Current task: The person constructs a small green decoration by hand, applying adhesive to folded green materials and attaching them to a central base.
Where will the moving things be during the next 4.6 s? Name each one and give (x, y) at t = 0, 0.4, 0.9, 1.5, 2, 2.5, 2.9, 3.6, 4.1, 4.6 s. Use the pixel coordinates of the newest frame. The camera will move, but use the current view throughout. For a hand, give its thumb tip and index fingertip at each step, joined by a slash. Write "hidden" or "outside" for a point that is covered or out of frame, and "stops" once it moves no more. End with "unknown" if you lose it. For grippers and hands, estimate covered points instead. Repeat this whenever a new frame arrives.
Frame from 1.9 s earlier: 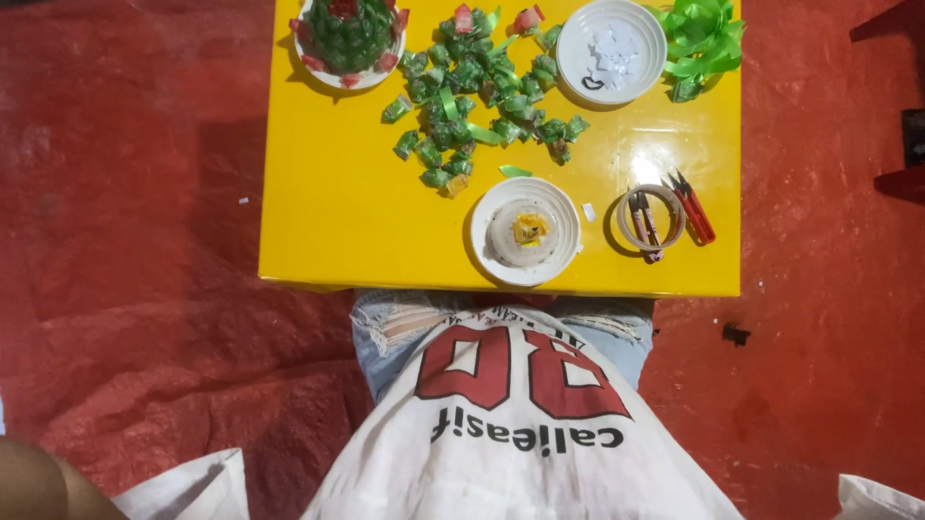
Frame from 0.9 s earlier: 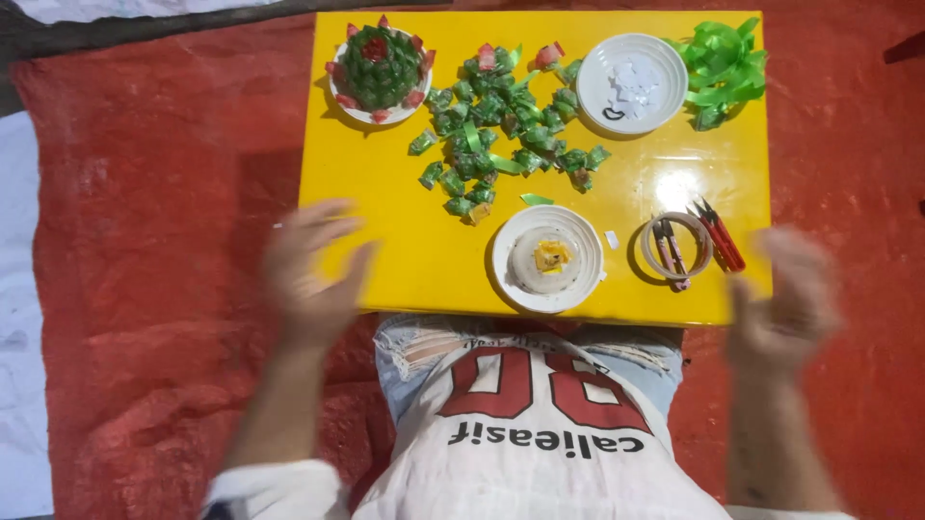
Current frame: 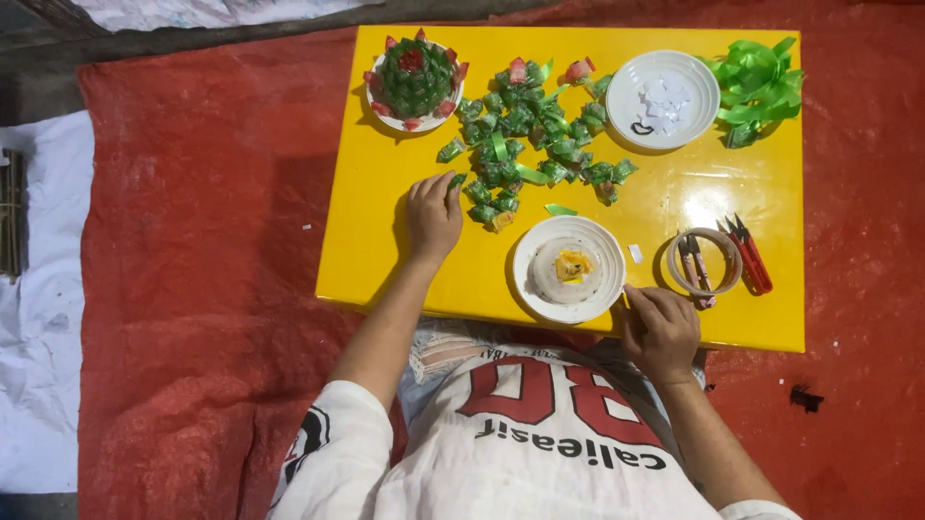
folded green ribbon piece: (457, 182) (497, 230) (549, 278) (574, 297) (557, 283) (559, 288) (562, 286) (573, 290) (574, 297) (571, 300)
left hand: (456, 187)/(455, 175) (508, 244)/(499, 215) (556, 298)/(549, 260) (566, 313)/(573, 276) (547, 300)/(545, 275) (544, 293)/(544, 277) (550, 295)/(551, 274) (564, 302)/(571, 285) (565, 305)/(575, 291) (565, 307)/(574, 296)
right hand: (625, 307)/(627, 287) (642, 282)/(636, 268) (567, 285)/(560, 263) (594, 282)/(583, 285) (725, 257)/(735, 255) (715, 265)/(714, 250) (719, 271)/(715, 256) (593, 296)/(584, 280) (588, 307)/(584, 289) (586, 308)/(580, 294)

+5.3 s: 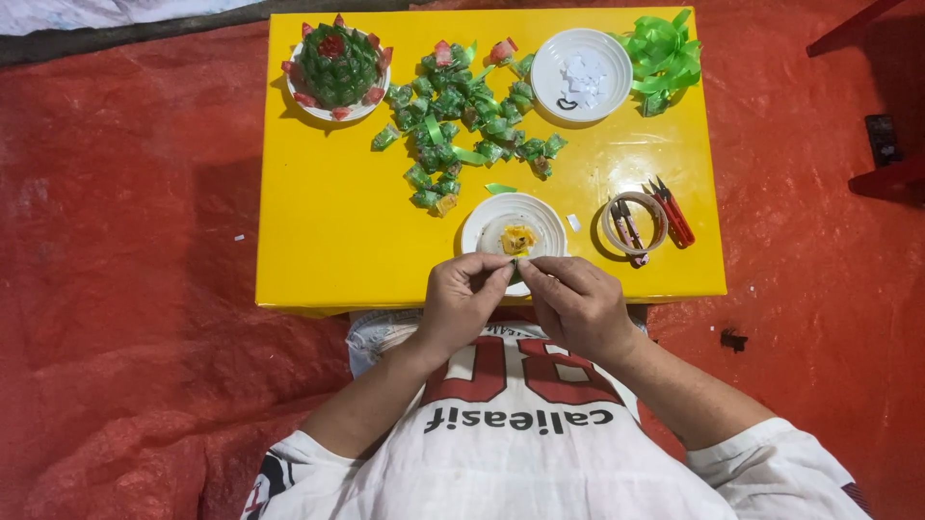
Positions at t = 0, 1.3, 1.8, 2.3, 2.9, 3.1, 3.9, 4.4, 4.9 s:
folded green ribbon piece: (516, 270) (527, 285) (522, 278) (509, 276) (399, 228) (388, 236) (389, 241) (388, 241) (357, 235)
left hand: (507, 274)/(514, 265) (522, 272)/(527, 269) (534, 286)/(527, 269) (509, 282)/(508, 272) (402, 227)/(406, 226) (388, 234)/(392, 232) (389, 239)/(391, 234) (381, 234)/(384, 231) (345, 227)/(348, 223)
right hand: (530, 278)/(519, 268) (534, 274)/(526, 273) (537, 273)/(530, 277) (559, 263)/(548, 258) (579, 255)/(583, 243) (588, 258)/(589, 252) (693, 237)/(695, 231) (677, 237)/(684, 231) (667, 242)/(673, 234)

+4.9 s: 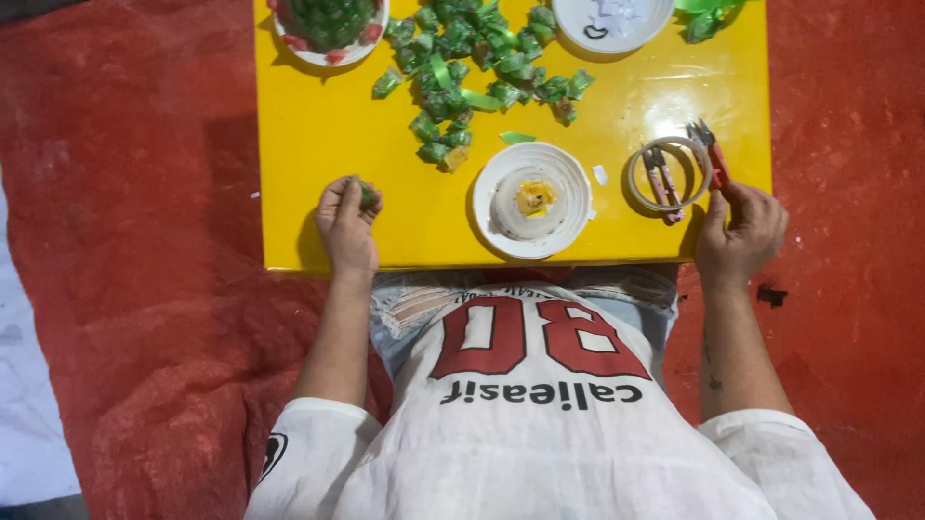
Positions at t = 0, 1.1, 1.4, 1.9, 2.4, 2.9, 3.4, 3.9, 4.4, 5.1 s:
folded green ribbon piece: (366, 194) (371, 211) (500, 271) hidden hidden hidden (504, 257) (506, 253) (509, 272) (505, 275)
roll of double-sided tape: (669, 173) (674, 169) (561, 229) (524, 246) (529, 245) (566, 239) (549, 249) (545, 260) (553, 285) (536, 297)
left hand: (352, 185)/(356, 181) (363, 198)/(365, 196) (501, 268)/(510, 261) (542, 312)/(555, 309) (546, 314)/(557, 307) (547, 316)/(562, 309) (500, 250)/(521, 229) (529, 256)/(531, 242) (542, 275)/(543, 268) (540, 287)/(540, 265)
right hand: (718, 197)/(726, 188) (641, 209)/(648, 205) (563, 254)/(556, 256) (587, 260)/(578, 227) (568, 255)/(562, 230) (567, 275)/(561, 268) (560, 289)/(547, 268) (539, 300)/(531, 274) (558, 311)/(547, 301) (697, 175)/(705, 158)

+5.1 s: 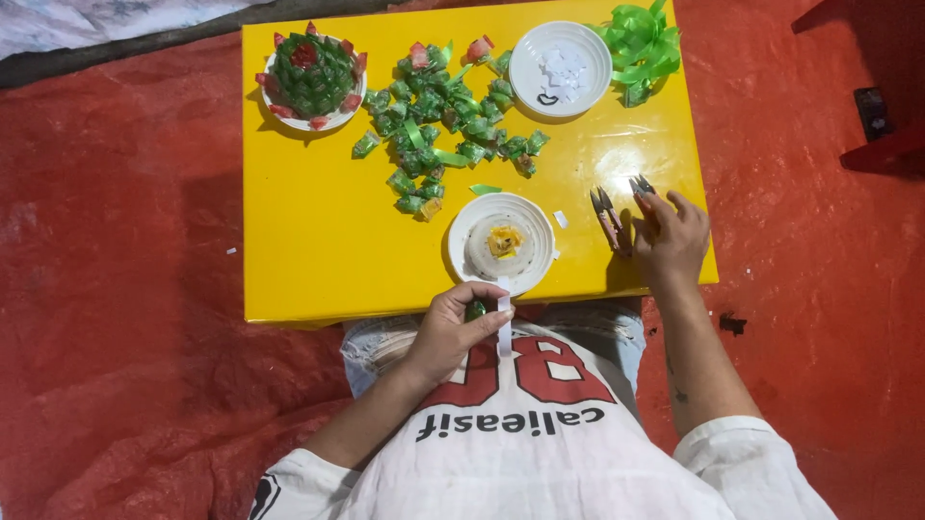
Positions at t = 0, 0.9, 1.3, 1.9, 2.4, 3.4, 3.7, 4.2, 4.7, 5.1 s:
red thread snips: (646, 202) (588, 271) (526, 306) (532, 300) (532, 302) (527, 305) (531, 303) (528, 305) (525, 315) (529, 318)
left hand: (508, 318)/(507, 298) (491, 292)/(496, 284) (486, 288)/(495, 287) (492, 291)/(501, 292) stops
right hand: (638, 216)/(642, 201) (591, 271)/(579, 247) (536, 324)/(530, 288) (532, 318)/(528, 289) (532, 321)/(526, 293) (533, 326)/(527, 294) (533, 324)/(526, 295) (531, 327)/(528, 294) (531, 333)/(526, 303) (534, 332)/(523, 304)

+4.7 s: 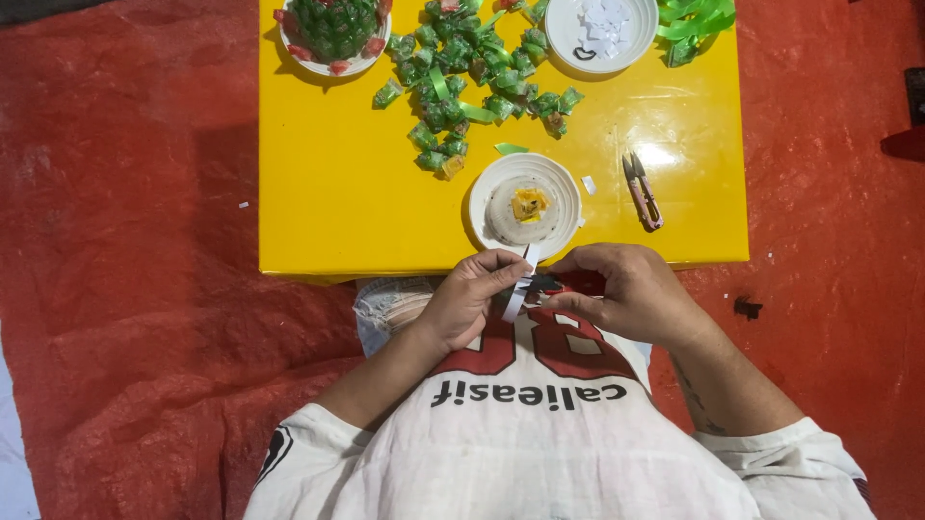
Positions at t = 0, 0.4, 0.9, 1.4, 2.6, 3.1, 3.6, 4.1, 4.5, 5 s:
roll of double-sided tape: (519, 293) (525, 305) (520, 307) (521, 304) (516, 299) (523, 297) (533, 298) (540, 292) (496, 243) (496, 216)
red thread snips: (556, 287) (560, 290) (558, 288) (562, 292) (551, 294) (562, 287) (574, 285) (575, 299) (669, 187) (680, 191)
left hand: (519, 263)/(525, 267) (520, 264)/(525, 271) (520, 264)/(525, 273) (522, 262)/(528, 271) (522, 260)/(531, 275) (533, 269)/(540, 276) (536, 260)/(537, 266) (534, 246)/(536, 254) (475, 217)/(491, 215) (498, 238)/(505, 211)
right hand: (558, 307)/(555, 275) (562, 305)/(552, 276) (558, 306)/(550, 282) (560, 312)/(551, 290) (550, 305)/(537, 301) (558, 300)/(546, 297) (565, 304)/(558, 283) (561, 313)/(558, 289) (644, 194)/(666, 174) (662, 180)/(679, 163)

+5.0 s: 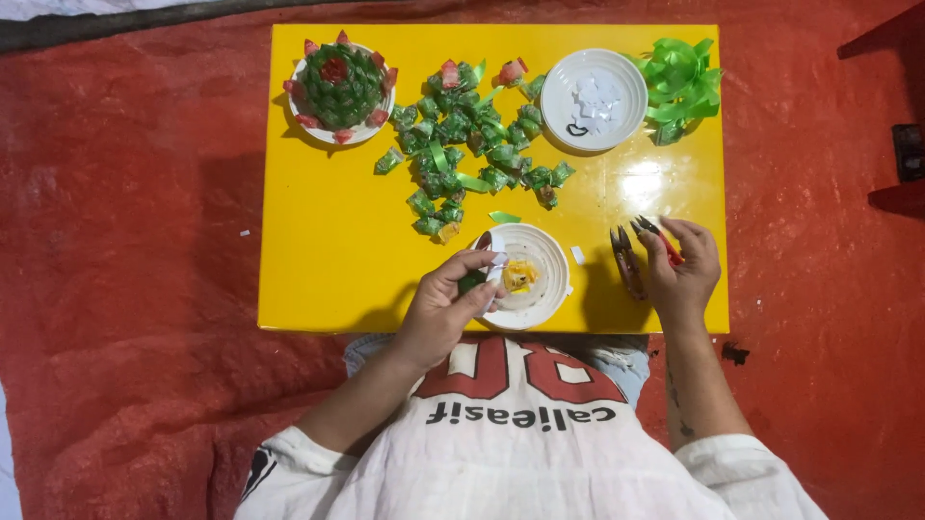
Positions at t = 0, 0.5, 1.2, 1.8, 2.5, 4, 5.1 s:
folded green ribbon piece: (471, 283) (494, 292) (464, 285) (361, 240) (491, 264) (522, 286) (525, 282)
roll of double-sided tape: (491, 270) (517, 279) (488, 267) (330, 249) (328, 261) stops
red thread snips: (662, 243) (661, 263) stops
left hand: (494, 285)/(500, 261) (521, 296)/(527, 269) (489, 288)/(491, 253) (382, 243)/(362, 210) (496, 273)/(495, 259) (517, 304)/(520, 270) (519, 310)/(521, 273)
right hand: (646, 230)/(662, 215) (533, 272)/(530, 255) (602, 239)/(598, 238) (608, 256)/(602, 241) (524, 288)/(513, 270) (534, 300)/(526, 291) (535, 296)/(531, 286)

